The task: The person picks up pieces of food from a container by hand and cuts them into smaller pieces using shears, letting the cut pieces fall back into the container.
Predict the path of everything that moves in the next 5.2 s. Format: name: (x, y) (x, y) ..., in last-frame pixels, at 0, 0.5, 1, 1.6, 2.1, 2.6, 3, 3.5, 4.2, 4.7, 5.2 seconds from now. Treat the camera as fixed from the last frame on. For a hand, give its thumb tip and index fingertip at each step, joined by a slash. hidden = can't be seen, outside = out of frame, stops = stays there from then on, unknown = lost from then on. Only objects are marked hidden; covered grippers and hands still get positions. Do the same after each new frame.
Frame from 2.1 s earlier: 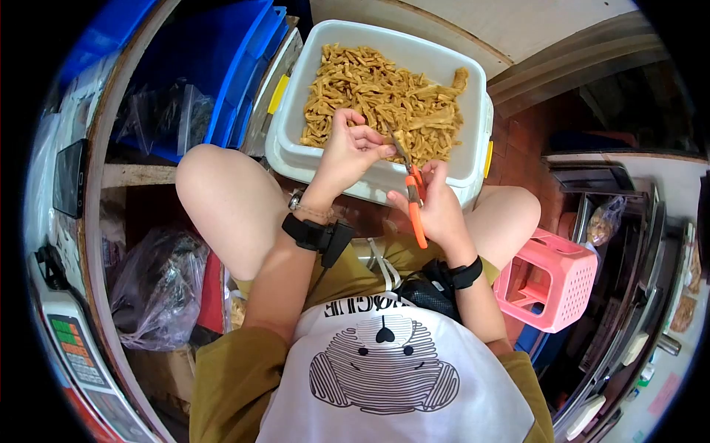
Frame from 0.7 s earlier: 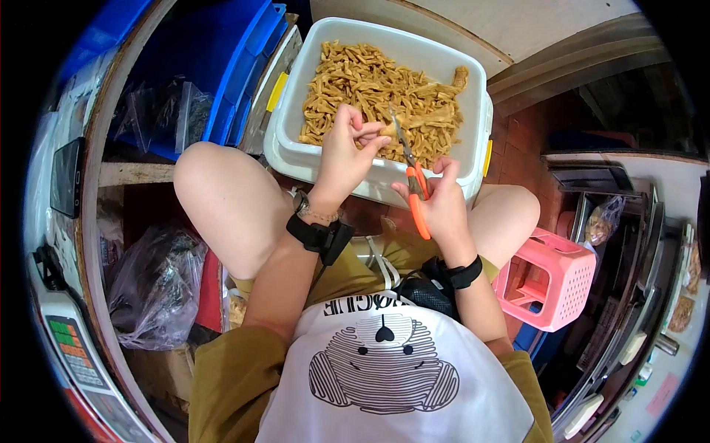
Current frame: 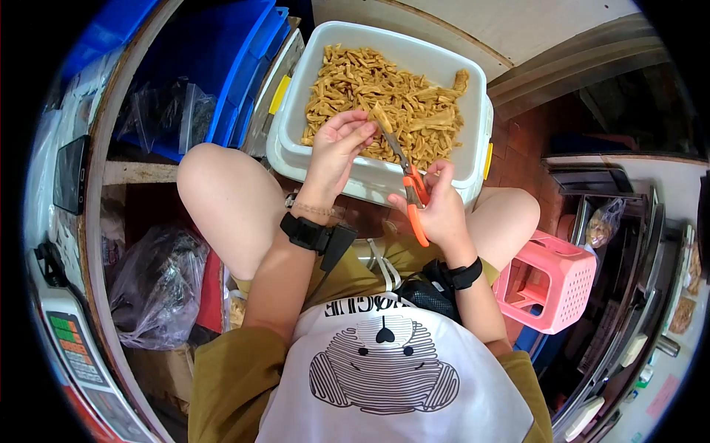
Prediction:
small tan food piece: (380, 119) (385, 121) (389, 125) (379, 121) (371, 119) (379, 123) (387, 131) (398, 145) (387, 133) (368, 115) (375, 118)
left hand: (368, 123)/(366, 111) (374, 125)/(372, 117) (378, 130)/(375, 120) (365, 122)/(362, 115) (360, 117)/(359, 109) (368, 123)/(367, 119) (375, 127)/(376, 124) (392, 148)/(389, 141) (382, 132)/(380, 129) (361, 117)/(361, 113) (367, 120)/(363, 112)

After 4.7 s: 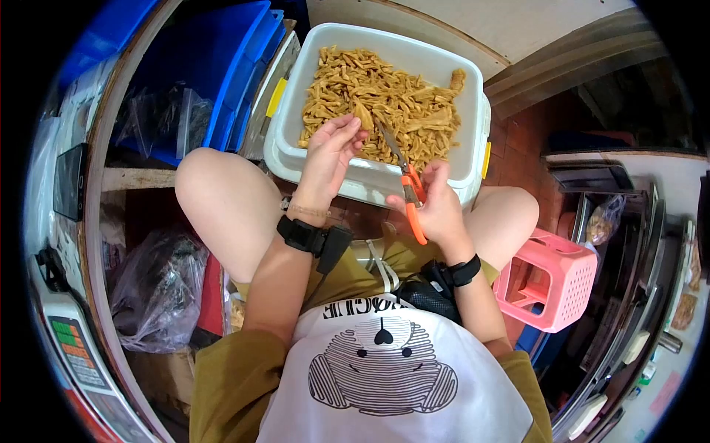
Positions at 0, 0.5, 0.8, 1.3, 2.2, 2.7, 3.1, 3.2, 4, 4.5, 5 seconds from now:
orange-handled shears: (408, 178) (404, 183) (404, 184) (406, 183) (407, 185) (411, 184) (409, 182) (409, 182) (405, 183) (416, 176) (438, 168)
small tan food piece: (363, 116) (370, 120) (376, 124) (384, 131) (379, 126) (393, 139) (374, 137) (372, 136) (368, 126) (359, 123) (361, 118)
left hand: (355, 119)/(356, 115) (362, 122)/(358, 114) (367, 125)/(365, 119) (378, 131)/(374, 127) (368, 128)/(367, 127) (382, 138)/(354, 126) (374, 134)/(345, 123) (370, 131)/(341, 122) (372, 132)/(358, 133) (368, 123)/(356, 118) (355, 118)/(357, 100)
right hand: (386, 199)/(428, 170) (383, 203)/(418, 175) (384, 200)/(418, 175) (385, 197)/(417, 171) (389, 198)/(424, 181) (389, 197)/(423, 170) (393, 199)/(429, 174) (393, 196)/(430, 174) (390, 195)/(428, 179) (397, 185)/(433, 174) (419, 169)/(447, 168)

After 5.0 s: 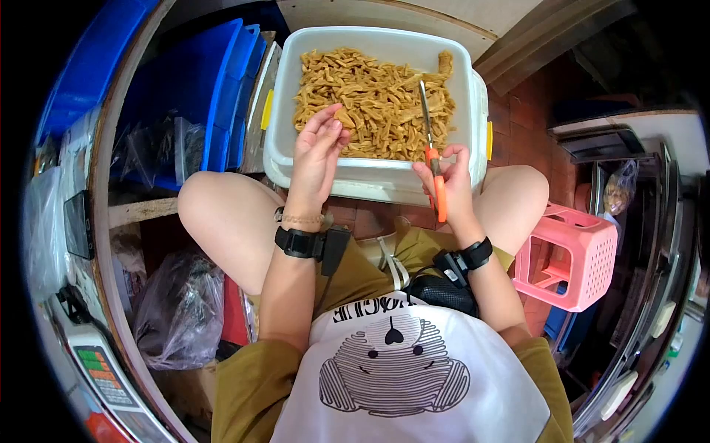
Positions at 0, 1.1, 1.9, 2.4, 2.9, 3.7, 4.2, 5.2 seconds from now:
orange-handled shears: (433, 157) (448, 151) (465, 153) (445, 123) (464, 132) (459, 143) (445, 135) (462, 142)
long wide tan food strip: (419, 110) (419, 110) (419, 110) (411, 94) (414, 94) (413, 95) (413, 95) (408, 99)
left hand: (337, 120)/(338, 101) (371, 176)/(369, 151) stops
right hand: (413, 161)/(443, 155) (433, 151)/(453, 150) (446, 153)/(487, 143) (432, 134)/(470, 116) (449, 137)/(488, 125) (445, 161)/(489, 133) (432, 139)/(475, 126) (448, 153)/(480, 137)

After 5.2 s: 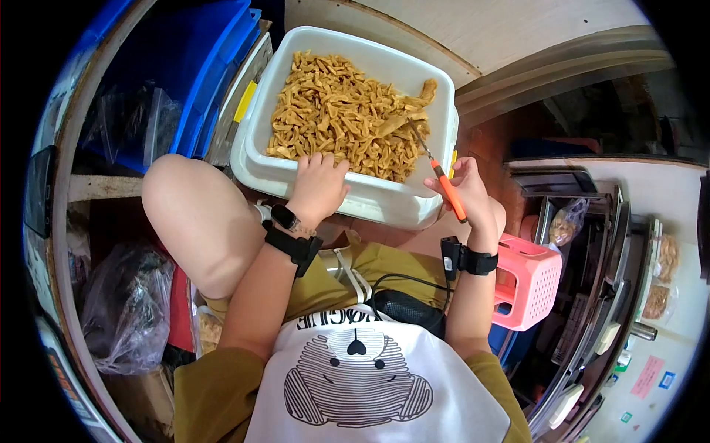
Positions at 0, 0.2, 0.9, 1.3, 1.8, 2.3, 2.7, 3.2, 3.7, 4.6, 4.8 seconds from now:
orange-handled shears: (437, 168) (451, 166) (438, 170) (424, 171) (398, 176) (404, 169) (413, 147) (393, 129) (392, 136) (373, 133) (365, 135)
long wide tan food strip: (399, 121) (405, 115) (383, 114) (360, 123) (343, 116) (347, 131) (358, 136) (371, 150) (368, 152) (352, 141) (340, 142)
left hand: (345, 184)/(344, 166) (345, 184)/(343, 164) (360, 151)/(360, 119) (346, 132)/(339, 118) (336, 126)/(334, 122) (354, 139)/(351, 106) (356, 142)/(359, 122) (360, 155)/(372, 139) (360, 150)/(368, 137) (351, 138)/(346, 129) (338, 128)/(334, 123)
right hand: (424, 177)/(453, 166) (434, 175)/(465, 166) (422, 185)/(457, 170) (410, 180)/(438, 172) (385, 190)/(416, 173) (387, 180)/(417, 167) (393, 153)/(416, 151) (383, 128)/(399, 139) (384, 144)/(387, 141) (358, 155)/(385, 144) (355, 156)/(383, 144)

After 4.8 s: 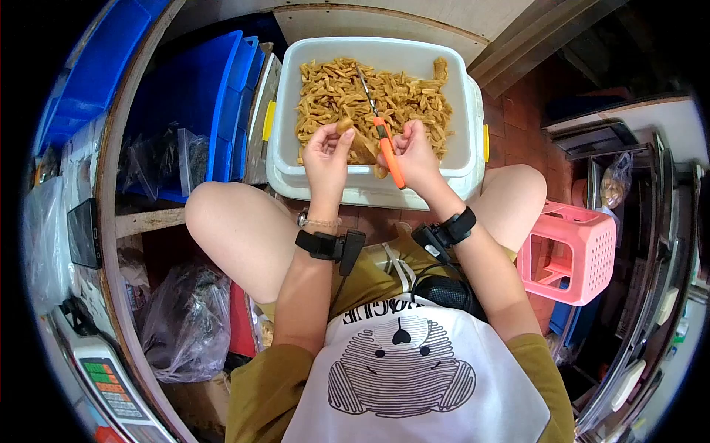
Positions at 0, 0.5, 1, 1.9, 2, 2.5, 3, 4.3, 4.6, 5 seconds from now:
orange-handled shears: (380, 127) (383, 138) (449, 122) (442, 159) (460, 171) (553, 248) (536, 248) (540, 235) (542, 224) (538, 214)
long wide tan food strip: (358, 140) (312, 133) (328, 136) (297, 154) stops
thin tan food strip: hidden hidden (429, 151) (427, 162) (440, 174) (477, 189) (500, 191) (475, 183) (438, 159) (404, 145)
left hand: (351, 127)/(346, 123) (274, 118)/(275, 115) (309, 126)/(301, 118) (419, 184)/(410, 182) (437, 191)/(421, 190) (464, 204)/(455, 199) (491, 198)/(487, 194) (473, 181)/(463, 182) (438, 163)/(429, 167) (400, 151)/(395, 162)
right hand: (375, 150)/(400, 132) (383, 156)/(408, 143) (434, 144)/(463, 132) (418, 210)/(459, 177) (429, 218)/(470, 183) (519, 267)/(570, 245) (529, 275)/(569, 253) (535, 267)/(566, 245) (540, 252)/(570, 231) (536, 240)/(564, 219)

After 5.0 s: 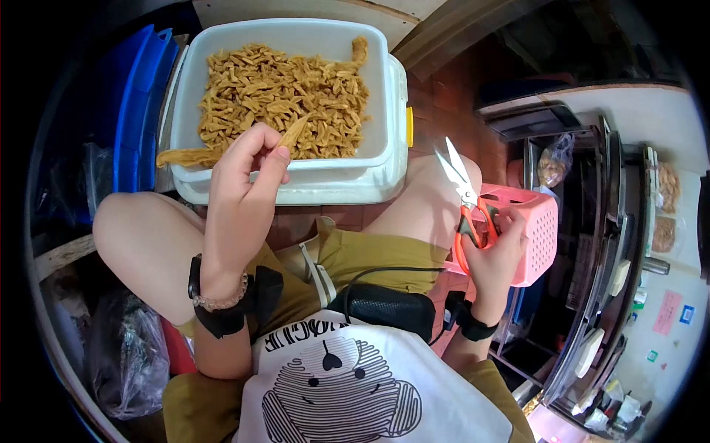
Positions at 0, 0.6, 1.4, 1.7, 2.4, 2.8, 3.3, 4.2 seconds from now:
orange-handled shears: (469, 204) (465, 195) (325, 193) (339, 171) (341, 175) (347, 168) (344, 173) (347, 176)
thin tan food strip: (288, 138) (287, 143) (261, 144) (273, 132) (274, 142) (276, 129) (278, 144) (268, 122)
left hand: (283, 146)/(278, 160) (284, 155)/(283, 165) (264, 147)/(265, 150) (262, 151)/(266, 147) (263, 152)/(265, 147) (263, 139)/(265, 130) (266, 143)/(273, 137) (257, 134)/(263, 127)
right hand: (468, 232)/(501, 208) (466, 226)/(501, 202) (318, 238)/(356, 178) (325, 219)/(368, 163) (334, 213)/(361, 163) (343, 196)/(370, 159) (341, 207)/(356, 162) (341, 206)/(365, 160)

